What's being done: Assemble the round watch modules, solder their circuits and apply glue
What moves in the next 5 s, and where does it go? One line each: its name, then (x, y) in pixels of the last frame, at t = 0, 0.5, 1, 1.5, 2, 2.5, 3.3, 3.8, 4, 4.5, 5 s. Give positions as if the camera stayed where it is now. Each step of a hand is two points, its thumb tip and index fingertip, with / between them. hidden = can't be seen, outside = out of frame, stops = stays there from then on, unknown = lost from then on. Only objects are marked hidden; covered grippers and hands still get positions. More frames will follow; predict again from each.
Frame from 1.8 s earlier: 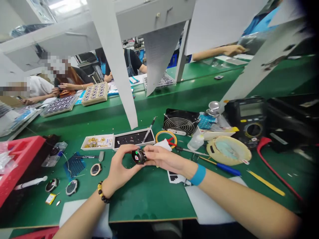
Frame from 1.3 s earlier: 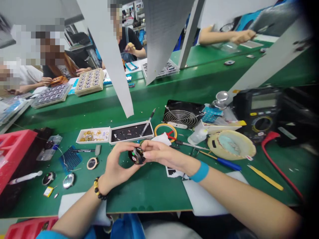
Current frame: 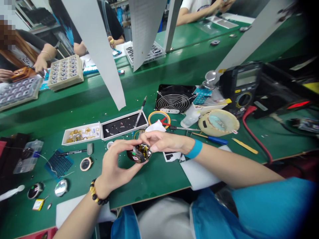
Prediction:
round black smartwatch module with stickers: (140, 153) (140, 153) (140, 156) (140, 155) (133, 145) stops
left hand: (143, 161)/(134, 148) (143, 160)/(134, 149) (143, 162)/(136, 153) (143, 161)/(136, 153) (134, 149)/(134, 138) stops
right hand: (151, 153)/(151, 146) (151, 152)/(151, 146) (151, 155)/(153, 147) (151, 154)/(153, 147) (139, 140)/(133, 138) (133, 146)/(131, 139) (134, 148)/(131, 139) stops

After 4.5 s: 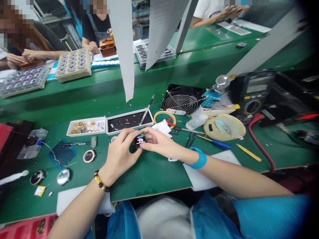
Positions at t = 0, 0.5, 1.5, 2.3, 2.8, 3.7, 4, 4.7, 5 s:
right hand: (140, 145)/(138, 136) (140, 145)/(137, 136) (140, 145)/(138, 136) (140, 143)/(137, 137) (141, 140)/(139, 137) (140, 147)/(140, 140) (140, 147)/(143, 141) (141, 145)/(142, 142) (142, 147)/(140, 141)

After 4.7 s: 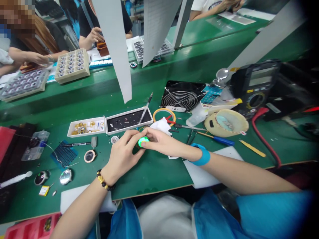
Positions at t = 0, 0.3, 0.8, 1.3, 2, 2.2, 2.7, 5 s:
round black smartwatch module with stickers: (143, 142) (142, 141) (140, 139) (137, 139) (139, 139) (140, 139) (140, 140) (137, 137)
left hand: (141, 145)/(145, 134) (140, 145)/(144, 134) (138, 143)/(141, 132) (138, 142)/(138, 131) (136, 145)/(141, 134) (136, 146)/(142, 134) (136, 146)/(142, 133) (141, 143)/(137, 129)
right hand: (139, 144)/(140, 140) (140, 146)/(139, 140) (142, 147)/(136, 137) (141, 149)/(134, 133) (138, 154)/(134, 136) (135, 150)/(133, 135) (136, 150)/(133, 136) (143, 121)/(132, 134)

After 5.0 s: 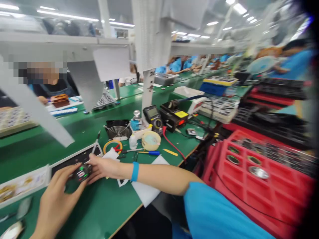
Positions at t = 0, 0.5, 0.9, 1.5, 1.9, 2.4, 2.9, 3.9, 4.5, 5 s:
left hand: (85, 178)/(81, 164) (82, 180)/(82, 165) (81, 183)/(84, 165) (81, 183)/(83, 166) (81, 184)/(84, 166) (79, 185)/(84, 166) (78, 187)/(84, 166) (80, 185)/(85, 166) (80, 185)/(84, 167) (83, 183)/(85, 167)
right hand: (89, 155)/(78, 172) (79, 182)/(75, 172) (77, 184)/(77, 174) (76, 186)/(76, 174) (78, 186)/(76, 175) (78, 188)/(77, 175) (78, 188)/(77, 175) (77, 186)/(77, 174) (77, 186)/(77, 175) (79, 183)/(79, 176)

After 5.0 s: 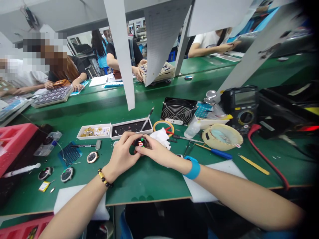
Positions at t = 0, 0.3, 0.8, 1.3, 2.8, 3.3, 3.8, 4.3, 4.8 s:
right hand: (135, 148)/(134, 141) (135, 148)/(134, 140) (134, 149)/(134, 140) (135, 149)/(134, 140) (134, 148)/(133, 139) (135, 147)/(134, 140) (135, 148)/(134, 141) (135, 148)/(134, 141) (139, 138)/(133, 140)

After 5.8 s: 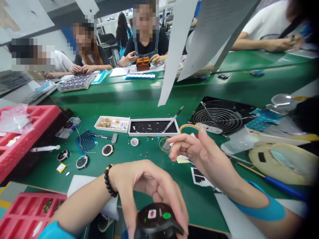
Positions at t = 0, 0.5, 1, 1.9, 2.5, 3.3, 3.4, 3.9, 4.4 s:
round black smartwatch module with stickers: (157, 224) (153, 227) (162, 210) (166, 150) (166, 150) (179, 170) (184, 182) (183, 191) (189, 196)
left hand: outside/(169, 226) outside outside/(180, 206) (165, 154)/(172, 142) (164, 154)/(171, 141) (182, 179)/(185, 161) (186, 194)/(191, 176) (184, 201)/(190, 184) (189, 206)/(197, 188)
right hand: (198, 128)/(168, 144) (192, 131)/(164, 148) (191, 132)/(166, 142) (167, 150)/(161, 137) (167, 151)/(160, 137) (196, 118)/(174, 122) (203, 113)/(180, 117) (218, 203)/(214, 192) (187, 211)/(200, 195)

